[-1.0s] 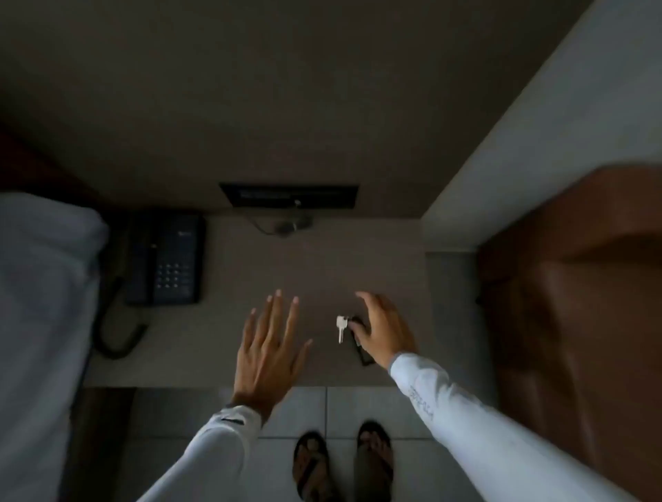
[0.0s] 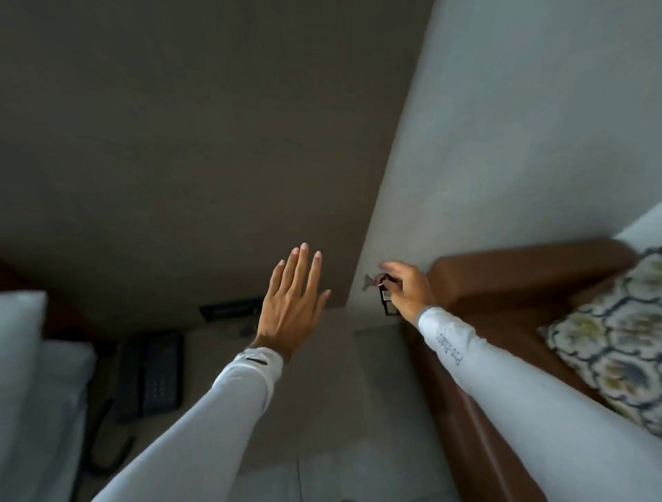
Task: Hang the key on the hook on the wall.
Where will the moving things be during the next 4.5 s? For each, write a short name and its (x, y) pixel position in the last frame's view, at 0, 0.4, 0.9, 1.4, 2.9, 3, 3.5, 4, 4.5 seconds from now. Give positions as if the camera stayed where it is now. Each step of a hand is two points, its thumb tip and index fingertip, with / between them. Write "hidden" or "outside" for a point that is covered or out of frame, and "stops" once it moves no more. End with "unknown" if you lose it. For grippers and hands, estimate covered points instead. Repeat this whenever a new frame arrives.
silver keys with black key tag: (382, 290) outside hidden hidden hidden hidden hidden hidden hidden
left hand: (326, 290)/(313, 255) (572, 6)/outside unknown
right hand: (386, 286)/(379, 272) outside unknown

